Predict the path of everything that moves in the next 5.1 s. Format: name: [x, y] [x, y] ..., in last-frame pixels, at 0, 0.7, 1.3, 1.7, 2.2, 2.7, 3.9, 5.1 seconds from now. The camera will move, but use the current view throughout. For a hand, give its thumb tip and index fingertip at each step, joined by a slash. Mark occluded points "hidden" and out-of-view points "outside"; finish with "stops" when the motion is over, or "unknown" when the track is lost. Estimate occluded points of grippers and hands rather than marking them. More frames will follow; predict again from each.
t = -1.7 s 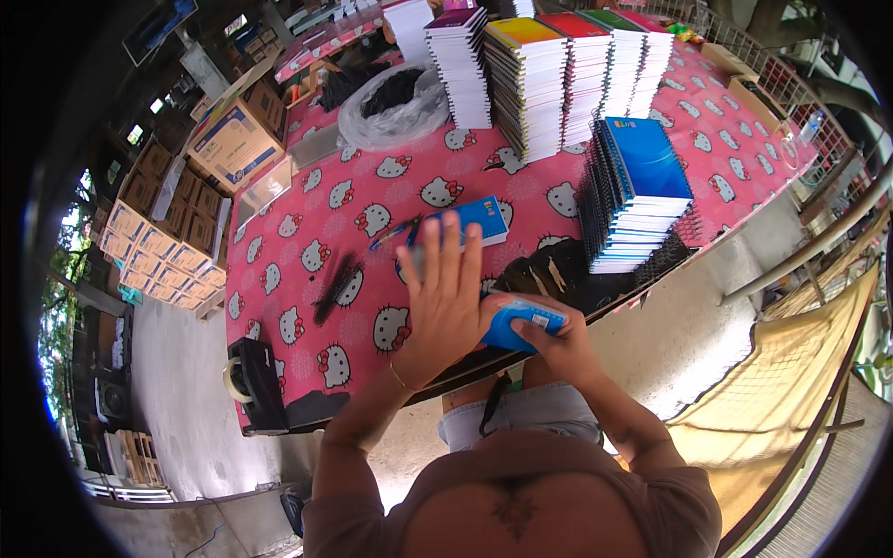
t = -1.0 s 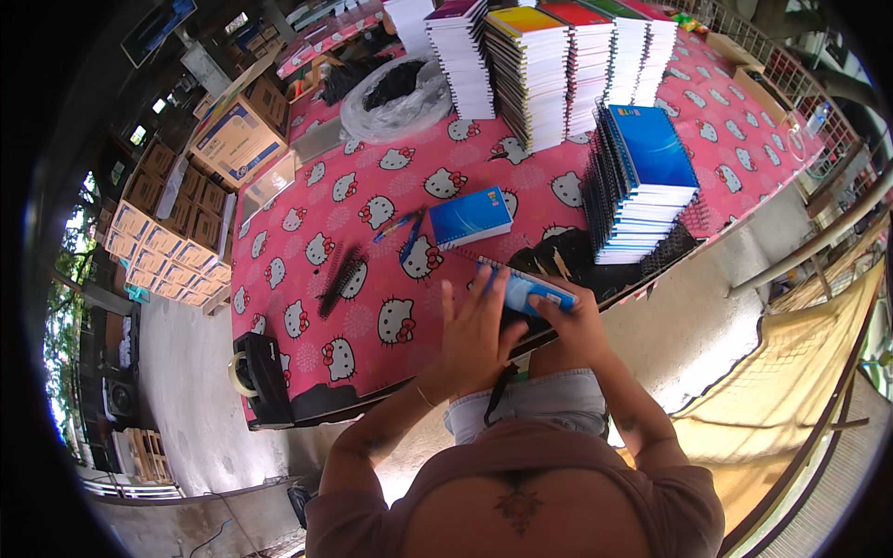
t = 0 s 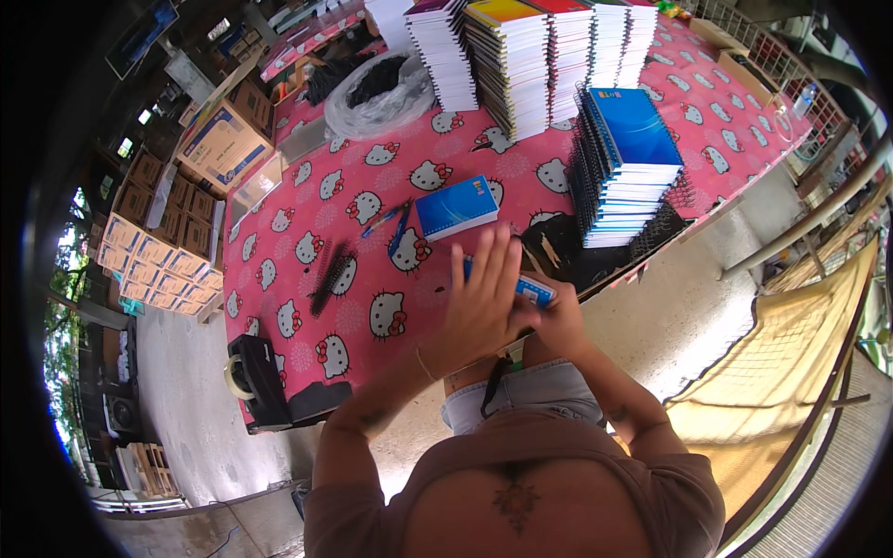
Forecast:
blue spiral notebook: [508, 285] [505, 287] [504, 288] [496, 295] [487, 296] [491, 273] [509, 288] [628, 122]
black spiral coil: hidden hidden hidden [468, 284] [466, 281] [487, 252] hidden hidden
left hand: [539, 329]/[508, 253] [528, 299]/[523, 261] [517, 291]/[516, 272] [527, 305]/[510, 261] [531, 322]/[501, 261] [538, 327]/[513, 261] [515, 285]/[516, 270] [446, 236]/[450, 218]
right hand: [510, 303]/[506, 282] [512, 296]/[508, 280] [516, 294]/[516, 273] [525, 297]/[523, 285] [521, 300]/[519, 291] [523, 290]/[519, 281] [540, 273]/[544, 265] [593, 289]/[605, 256]

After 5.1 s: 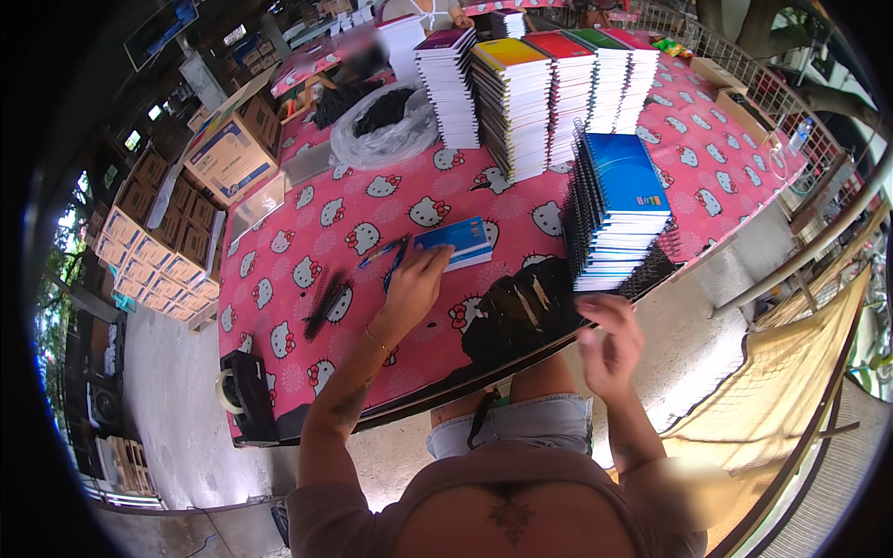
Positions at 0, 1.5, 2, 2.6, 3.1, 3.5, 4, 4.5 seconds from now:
blue spiral notebook: [452, 239] [500, 314] [500, 315] [495, 322] [493, 323] [509, 319] [486, 321] [487, 323]
black spiral coil: hidden [423, 306] [442, 296] [458, 299] [474, 299] hidden hidden hidden
left hand: [445, 271]/[449, 254] [450, 311]/[446, 301] [457, 305]/[457, 287] [472, 313]/[457, 272] [490, 328]/[453, 273] [508, 340]/[472, 282] [521, 357]/[494, 294] [535, 362]/[517, 302]
right hand: [582, 332]/[595, 302] [507, 321]/[503, 306] [509, 322]/[503, 307] [507, 323]/[501, 306] [501, 322]/[498, 300] [508, 322]/[502, 303] [495, 336]/[487, 316] [508, 331]/[498, 317]

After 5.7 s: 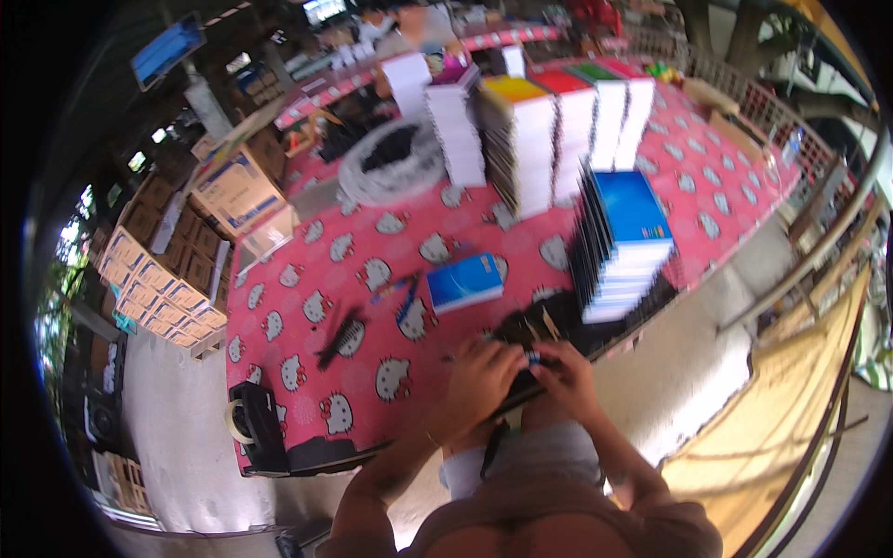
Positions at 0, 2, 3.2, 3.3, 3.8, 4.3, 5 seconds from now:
blue spiral notebook: [513, 359] [510, 347] [651, 188] [637, 202] stops
blue spiral notebook: [465, 280] [465, 280] [465, 280] [465, 280] [465, 278] [523, 339] [513, 351]
black spiral coil: [481, 356] [488, 348] [618, 195] [606, 206] stops
left hand: [524, 364]/[520, 351] [512, 358]/[523, 340] [640, 162]/[647, 145] [628, 176]/[633, 159] [467, 311]/[473, 295] [497, 335]/[508, 317] [361, 323]/[353, 315]
right hand: [535, 368]/[537, 350] [540, 353]/[540, 339] [672, 208]/[680, 176] [661, 210]/[671, 185] [608, 354]/[607, 334] [540, 342]/[554, 308] [530, 350]/[532, 338]

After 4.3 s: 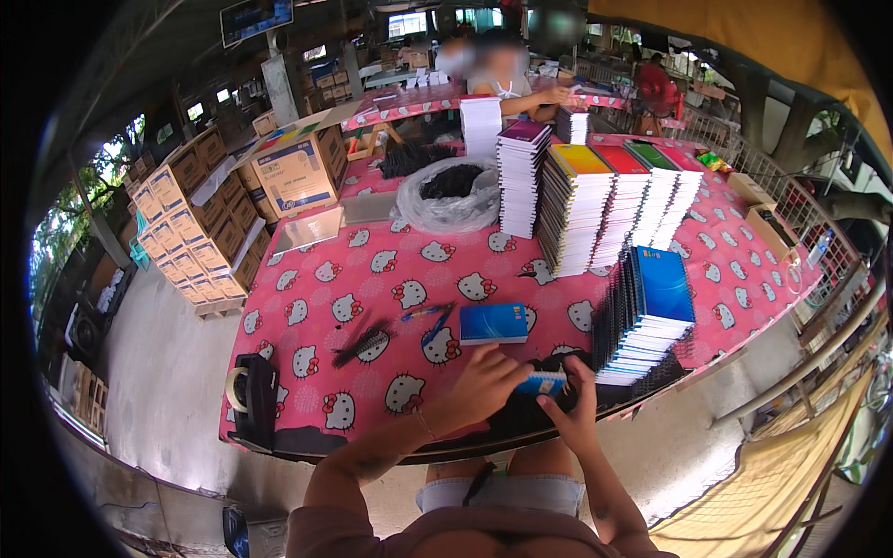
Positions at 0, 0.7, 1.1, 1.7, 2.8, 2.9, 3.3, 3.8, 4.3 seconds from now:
blue spiral notebook: [537, 384] [534, 394] [535, 388] [528, 395] [520, 398] [520, 397] [523, 398] [528, 402] [531, 408]
black spiral coil: hidden hidden [365, 334] [379, 333] [462, 380] [464, 375] [461, 372] [470, 381] [480, 388]
left hand: [511, 378]/[524, 364] [382, 337]/[377, 328] [386, 342]/[383, 330] [400, 347]/[403, 331] [480, 389]/[482, 370] [480, 387]/[481, 371] [474, 383]/[477, 370] [485, 392]/[487, 381] [489, 396]/[490, 384]
right hand: [549, 392]/[568, 363] [537, 399]/[541, 388] [537, 394]/[537, 381] [532, 400]/[532, 389] [527, 403]/[524, 390] [528, 402]/[525, 389] [528, 402]/[525, 389] [532, 407]/[529, 394] [536, 413]/[534, 400]

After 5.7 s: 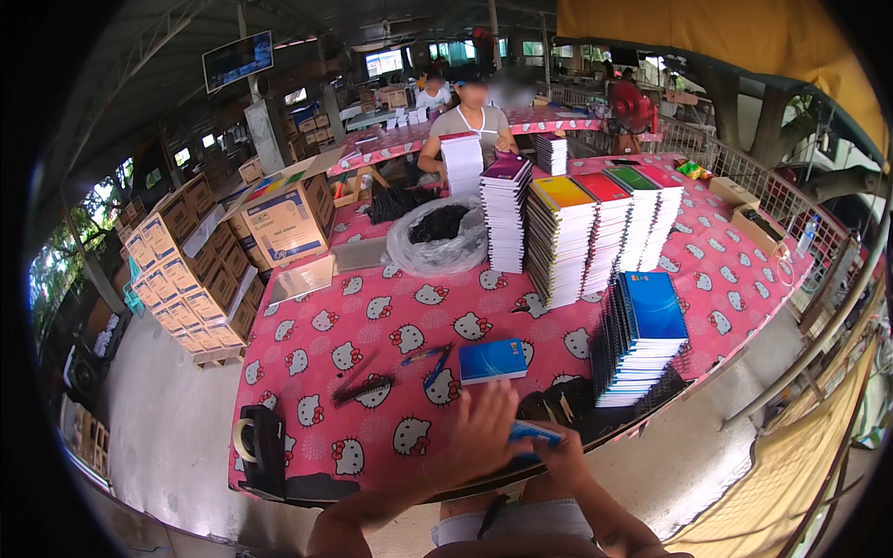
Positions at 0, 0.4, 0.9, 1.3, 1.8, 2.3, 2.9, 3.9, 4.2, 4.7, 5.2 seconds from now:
blue spiral notebook: [525, 437] [525, 439] [524, 427] [527, 433] [527, 437] [524, 439] [525, 435] [528, 438] [526, 441] [532, 435] [659, 298]
black spiral coil: hidden hidden hidden [498, 427] [498, 427] [497, 427] [504, 429] [508, 431] [509, 433] [569, 372] [633, 293]
left hand: [532, 449]/[512, 398] [521, 439]/[520, 404] [538, 457]/[527, 413] [534, 442]/[535, 416] [542, 453]/[537, 421] [536, 443]/[538, 423] [537, 439]/[538, 425] [536, 445]/[537, 430] [535, 450]/[538, 436] [522, 437]/[531, 425] [625, 304]/[643, 300]
right hand: [528, 437]/[527, 421] [525, 442]/[524, 426] [530, 437]/[530, 420] [532, 444]/[529, 430] [532, 445]/[527, 433] [531, 445]/[531, 431] [544, 443]/[544, 429] [550, 441]/[547, 433] [551, 449]/[552, 444] [561, 440]/[564, 433] [677, 335]/[681, 313]

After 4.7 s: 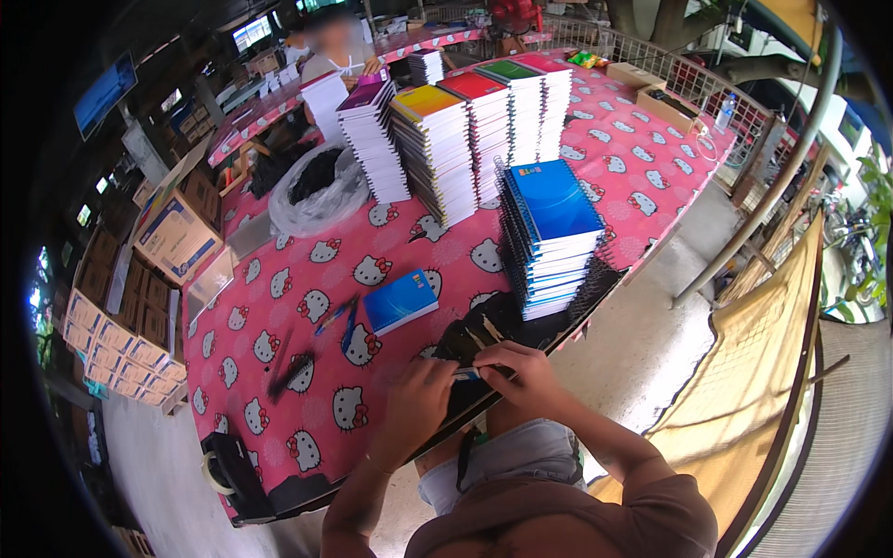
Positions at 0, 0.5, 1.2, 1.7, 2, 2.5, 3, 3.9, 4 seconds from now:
blue spiral notebook: [458, 375] [555, 189] stops
blue spiral notebook: [400, 301] [400, 301] [395, 303] [449, 360] [457, 363] [448, 365] stops
black spiral coil: [473, 297] [521, 190] [522, 200] stops
black spiral coil: hidden hidden hidden hidden hidden [288, 368] [387, 371] [390, 366] [387, 364]
left hand: [450, 379]/[454, 363] [514, 205]/[533, 195] [398, 334]/[402, 318] [425, 371]/[403, 340] [307, 364]/[296, 352] [310, 354]/[301, 346] [404, 378]/[402, 368] [412, 370]/[406, 358] [410, 371]/[403, 358]
right hand: [492, 372]/[492, 363] [589, 227]/[589, 200] [571, 344]/[565, 328] [463, 362]/[462, 343] [468, 362]/[467, 351] [459, 365]/[453, 354] stops

